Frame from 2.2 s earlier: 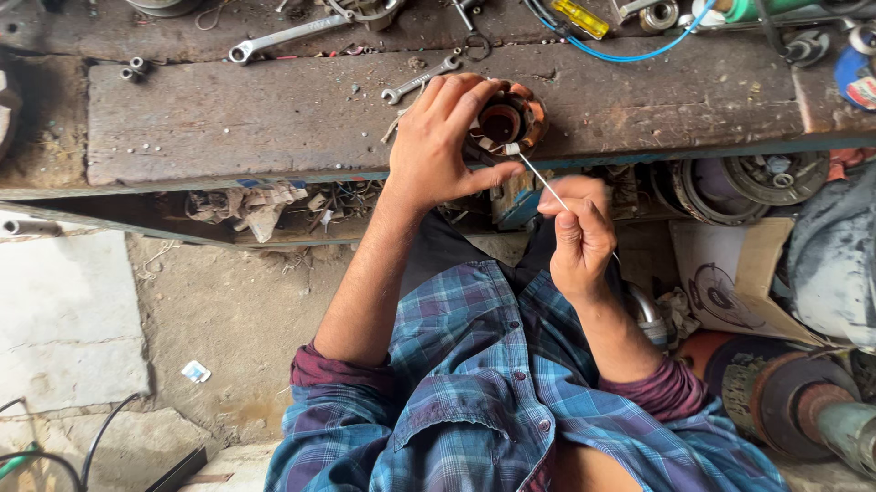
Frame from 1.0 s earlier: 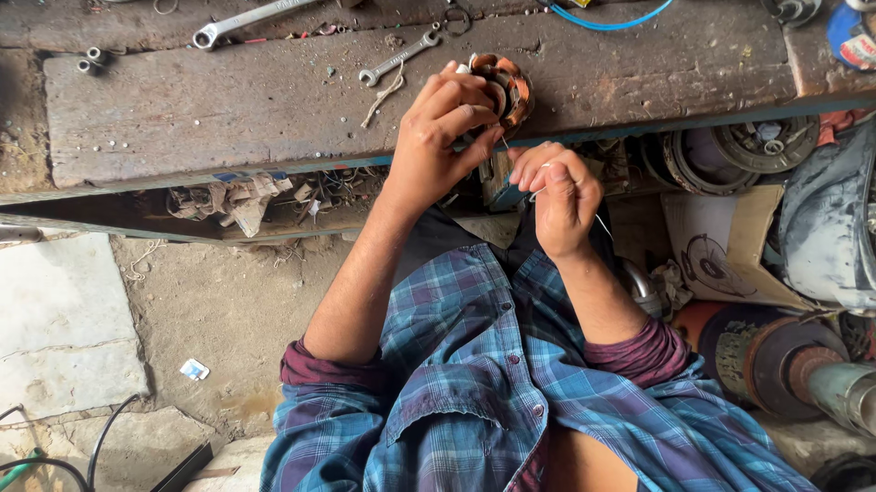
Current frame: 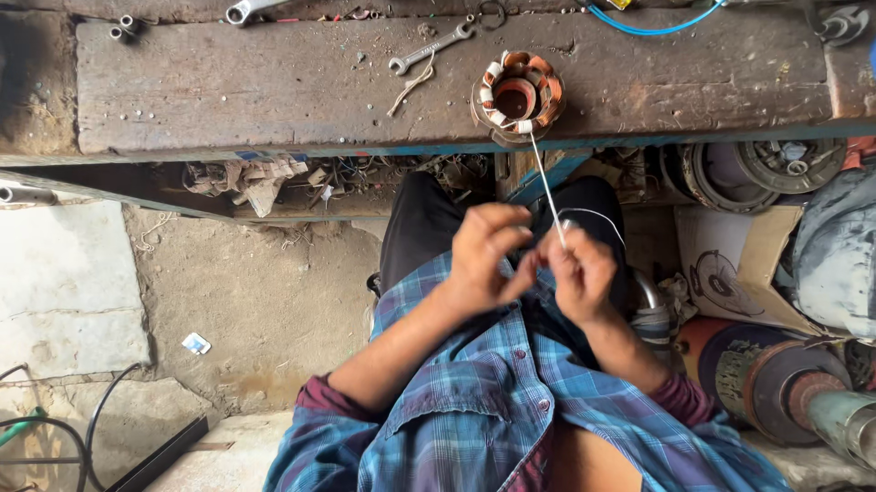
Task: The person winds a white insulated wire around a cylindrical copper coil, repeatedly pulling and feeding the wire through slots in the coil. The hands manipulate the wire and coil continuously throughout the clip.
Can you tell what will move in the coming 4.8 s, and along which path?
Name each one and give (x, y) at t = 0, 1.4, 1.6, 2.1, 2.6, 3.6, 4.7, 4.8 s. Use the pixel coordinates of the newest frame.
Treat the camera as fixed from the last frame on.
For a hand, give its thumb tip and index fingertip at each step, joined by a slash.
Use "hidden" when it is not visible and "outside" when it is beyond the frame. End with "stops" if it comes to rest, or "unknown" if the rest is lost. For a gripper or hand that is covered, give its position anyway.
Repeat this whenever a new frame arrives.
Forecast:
white lacing cord with copper wire tip: (552, 202) (535, 229) (528, 211) (547, 231) (490, 195) (528, 258) (572, 186) (576, 183)
left hand: (535, 257)/(527, 228) (558, 257)/(562, 266) (485, 191)/(491, 199) (556, 261)/(543, 208) (518, 231)/(503, 239) (544, 129)/(531, 110) (527, 130)/(524, 111) (527, 132)/(524, 109)
right hand: (557, 244)/(548, 250) (596, 257)/(597, 252) (597, 284)/(592, 278) (605, 265)/(602, 260) (564, 251)/(566, 241) (617, 130)/(620, 122) (543, 83)/(546, 79) (541, 83)/(546, 82)

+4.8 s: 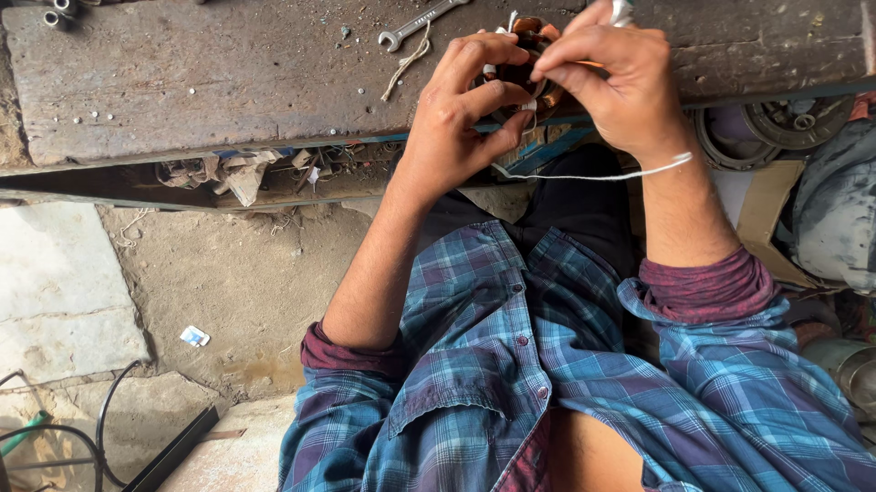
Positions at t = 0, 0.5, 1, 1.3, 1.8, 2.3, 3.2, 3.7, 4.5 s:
white lacing cord with copper wire tip: (582, 178) (563, 145) (528, 172) (527, 154) (575, 145) (571, 154) (562, 193) (530, 138) (529, 155)
left hand: (526, 123)/(523, 100) (522, 121)/(515, 100) (518, 103)/(501, 90) (524, 94)/(517, 74) (529, 95)/(520, 86) (541, 89)/(544, 76) (511, 101)/(501, 84) (522, 149)/(506, 142) (541, 213)/(527, 171)
right hand: (541, 70)/(546, 68) (525, 82)/(521, 64) (523, 90)/(522, 75) (527, 94)/(529, 78) (532, 144)/(551, 122) (553, 146)/(556, 142) (601, 219)/(586, 215) (586, 239)/(571, 241) (575, 243)/(570, 245)

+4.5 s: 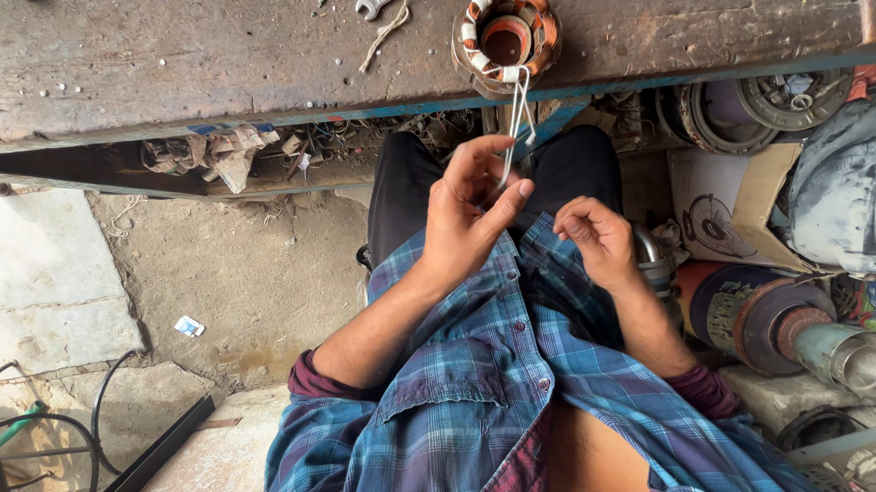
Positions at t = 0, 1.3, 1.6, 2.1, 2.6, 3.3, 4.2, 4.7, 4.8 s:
white lacing cord with copper wire tip: (516, 130) (558, 130) (580, 144) (610, 166) (591, 170) (538, 149) (585, 175) (588, 190) (593, 193)
left hand: (527, 187)/(512, 144) (508, 84)/(495, 81) (524, 61)/(513, 89) (545, 50)/(546, 58) (538, 56)/(540, 74) (495, 82)/(505, 86) (494, 27)/(510, 10) (494, 75)/(519, 5) (509, 85)/(527, 14)
right hand: (566, 222)/(561, 225) (664, 229)/(660, 235) (707, 228)/(698, 233) (754, 244)/(745, 250) (723, 226)/(744, 221) (548, 173)/(552, 200) (618, 219)/(622, 246) (621, 245)/(629, 266) (633, 255)/(636, 272)

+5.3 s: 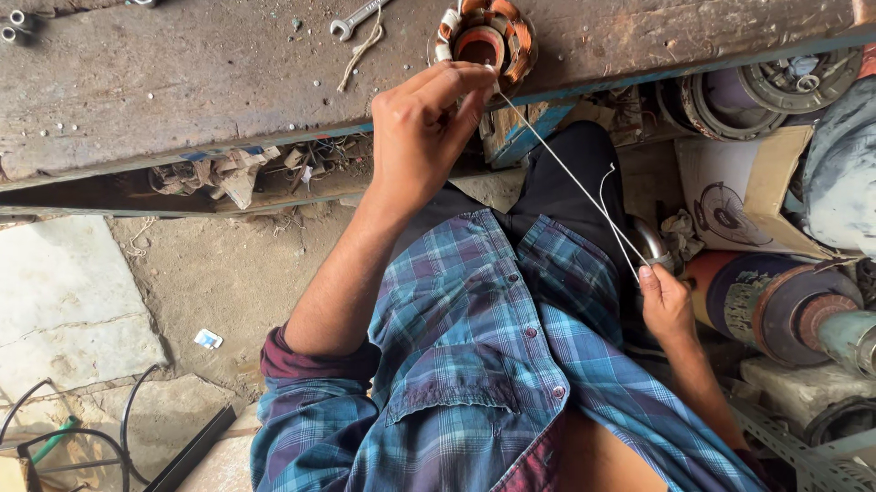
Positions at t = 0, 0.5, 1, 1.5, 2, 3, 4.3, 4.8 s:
white lacing cord with copper wire tip: (589, 195) (589, 203) (588, 208) (603, 206) (593, 187) (527, 116) (560, 151) (528, 201)
left hand: (486, 91)/(490, 77) (511, 114)/(506, 63) (496, 90)/(492, 77) (501, 97)/(499, 73) (511, 116)/(497, 54) (507, 90)/(481, 53) (497, 108)/(484, 60) (554, 260)/(574, 239)
right hand: (645, 269)/(647, 287) (635, 267)/(640, 287) (636, 267)/(637, 284) (636, 242)/(657, 231) (498, 147)/(503, 131) (583, 131)/(582, 170) (601, 164)/(576, 174) (587, 253)/(586, 248)

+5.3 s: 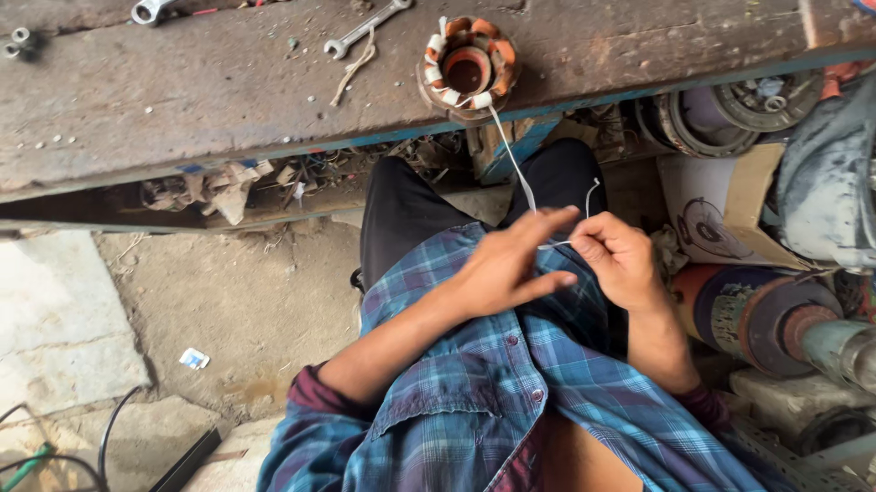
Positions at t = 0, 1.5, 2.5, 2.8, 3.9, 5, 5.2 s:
white lacing cord with copper wire tip: (531, 205) (495, 212) (469, 198) (522, 263) (508, 214) (511, 203) (507, 200)
left hand: (566, 283)/(568, 215) (546, 270)/(553, 259) (526, 243)/(540, 215) (456, 167)/(446, 136) (500, 61)/(492, 46) (486, 91)/(486, 72) (482, 95)/(476, 78)
right hand: (578, 239)/(580, 236) (561, 247)/(548, 239) (552, 216)/(558, 208) (607, 176)/(608, 169) (547, 86)/(555, 77) (508, 108)/(516, 93) (506, 103)/(514, 99)

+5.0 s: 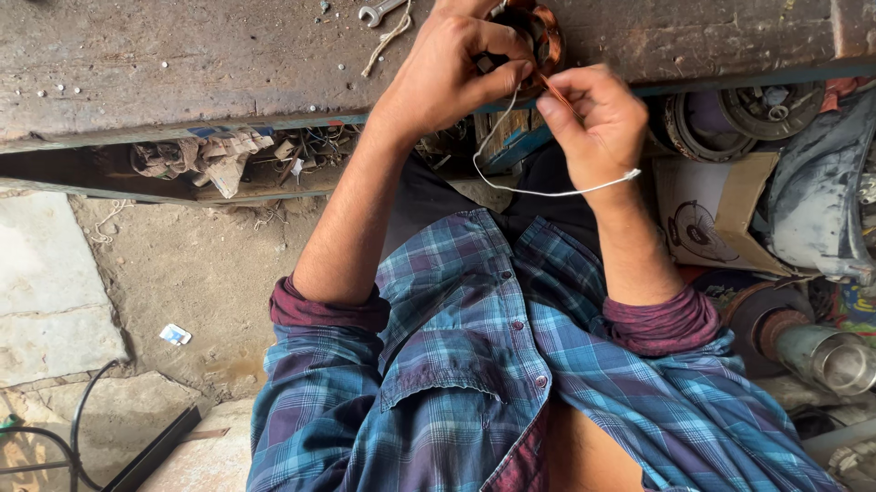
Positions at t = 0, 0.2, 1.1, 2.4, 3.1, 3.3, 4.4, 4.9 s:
white lacing cord with copper wire tip: (534, 193) (529, 190) (623, 169) (562, 120) (591, 166) (591, 180) (588, 249) (567, 231)
left hand: (520, 78)/(521, 59) (517, 81)/(511, 64) (548, 212)/(561, 194) unknown
right hand: (540, 97)/(549, 82) (537, 92)/(546, 89) (703, 230)/(706, 230) (579, 157)/(566, 171) (625, 208)/(611, 216) (636, 213)/(623, 219) (619, 279)/(616, 285) (622, 270)/(629, 284)

